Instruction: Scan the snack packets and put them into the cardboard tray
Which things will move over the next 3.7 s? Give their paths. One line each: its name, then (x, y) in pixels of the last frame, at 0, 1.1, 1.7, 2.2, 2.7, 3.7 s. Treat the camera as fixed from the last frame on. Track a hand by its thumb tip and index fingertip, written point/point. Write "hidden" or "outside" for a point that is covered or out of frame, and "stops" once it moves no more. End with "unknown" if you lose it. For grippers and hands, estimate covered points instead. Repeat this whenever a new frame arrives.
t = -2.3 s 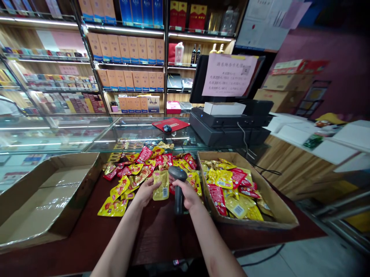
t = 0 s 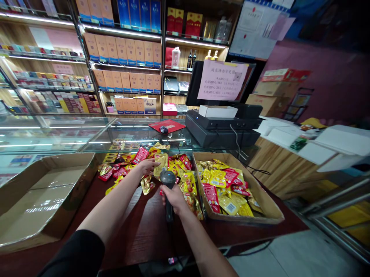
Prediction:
black handheld barcode scanner: (168, 191) hidden (250, 176) (255, 173) (193, 183) (178, 192)
flat yellow-gold snack packet: (160, 165) (168, 172) (221, 169) (232, 173) stops
left hand: (162, 164)/(159, 161) (167, 169)/(166, 169) (216, 150)/(225, 163) (212, 145)/(214, 158) (160, 158)/(170, 168) (166, 182)/(168, 184)

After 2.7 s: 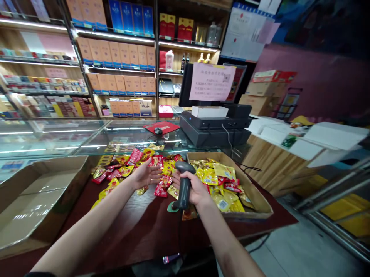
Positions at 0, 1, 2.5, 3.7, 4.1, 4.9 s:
black handheld barcode scanner: (184, 182) (170, 191) (155, 198) (154, 197) (169, 184) (256, 193)
red snack packet: (161, 191) (159, 189) (154, 164) (154, 165) (154, 179) (229, 189)
left hand: (152, 158)/(163, 168) (158, 181)/(161, 184) (154, 161)/(149, 160) (154, 164)/(149, 163) (157, 174)/(152, 175) (218, 171)/(218, 176)
right hand: (181, 176)/(178, 172) (166, 188)/(165, 184) (144, 195)/(147, 194) (146, 195)/(146, 195) (163, 182)/(163, 180) (244, 186)/(243, 181)

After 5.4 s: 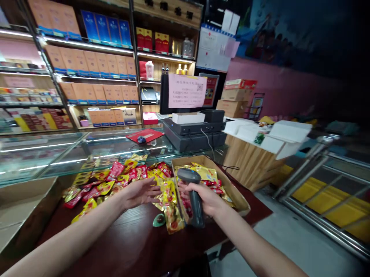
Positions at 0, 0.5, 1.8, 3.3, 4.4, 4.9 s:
black handheld barcode scanner: (193, 192) (140, 196) (148, 198) (141, 205) (139, 204) (156, 189)
gold foil snack packet: (118, 204) (118, 204) (134, 206) hidden (132, 181) (140, 190)
left hand: (155, 178)/(158, 181) (106, 195)/(111, 195) (136, 203)/(138, 203) unknown
right hand: (185, 189)/(182, 183) (131, 194)/(129, 193) (141, 197)/(140, 192) (132, 202)/(132, 206) (131, 204)/(132, 208) (151, 186)/(149, 182)

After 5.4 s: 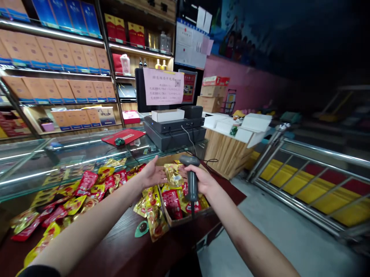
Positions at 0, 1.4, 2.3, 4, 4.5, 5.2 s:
black handheld barcode scanner: (191, 175) (147, 226) (130, 218) (111, 249) (113, 247) (173, 188)
gold foil snack packet: (157, 224) (133, 222) (114, 225) (106, 204) (123, 198) (152, 189)
right hand: (184, 170)/(182, 167) (139, 224)/(139, 223) (121, 219)/(118, 212) (98, 253)/(100, 259) (101, 251)/(102, 255) (166, 184)/(164, 182)

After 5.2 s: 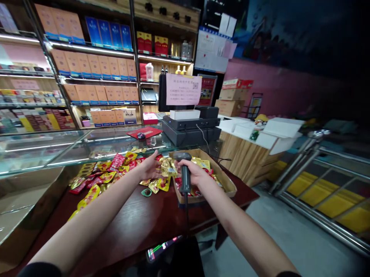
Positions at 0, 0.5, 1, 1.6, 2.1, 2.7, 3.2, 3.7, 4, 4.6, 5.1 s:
black handheld barcode scanner: (185, 169) (207, 169) (152, 183) (142, 182) (144, 182) (146, 183) (140, 180) (135, 178) stops
gold foil snack packet: (168, 166) (194, 167) hidden hidden hidden hidden hidden hidden hidden hidden hidden
gold foil snack packet: hidden hidden (137, 179) (130, 179) (131, 183) (130, 168) (132, 157) (125, 157) stops
left hand: (160, 151)/(169, 163) (169, 151)/(177, 161) (123, 170)/(131, 176) (133, 181)/(133, 178) (131, 178)/(130, 180) (133, 167)/(133, 165) (134, 159)/(135, 157) (127, 159)/(127, 156) stops
right hand: (179, 165)/(178, 163) (201, 165)/(199, 162) (146, 180)/(144, 178) (135, 182)/(134, 181) (139, 180)/(136, 178) (139, 183)/(140, 181) (132, 182)/(134, 186) unknown

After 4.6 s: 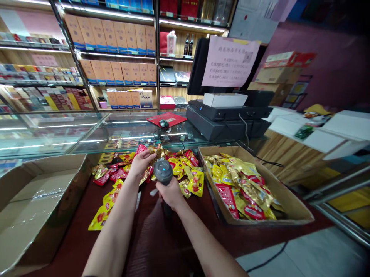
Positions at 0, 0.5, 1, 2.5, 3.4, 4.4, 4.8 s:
black handheld barcode scanner: (164, 180) (164, 180) (164, 180) (285, 160) (148, 190) (186, 178) (186, 177)
gold foil snack packet: (157, 152) (156, 153) (157, 154) (257, 167) hidden hidden hidden
bright yellow snack packet: (113, 193) (113, 193) (113, 193) (113, 193) hidden (158, 166) (168, 165)
left hand: (157, 155)/(156, 152) (157, 155)/(156, 151) (157, 155)/(156, 151) (239, 139)/(246, 152) unknown
right hand: (157, 184)/(157, 187) (158, 184)/(158, 189) (158, 184)/(158, 189) (275, 154)/(274, 151) (141, 185)/(143, 186) (181, 175)/(178, 170) (181, 174)/(180, 168)

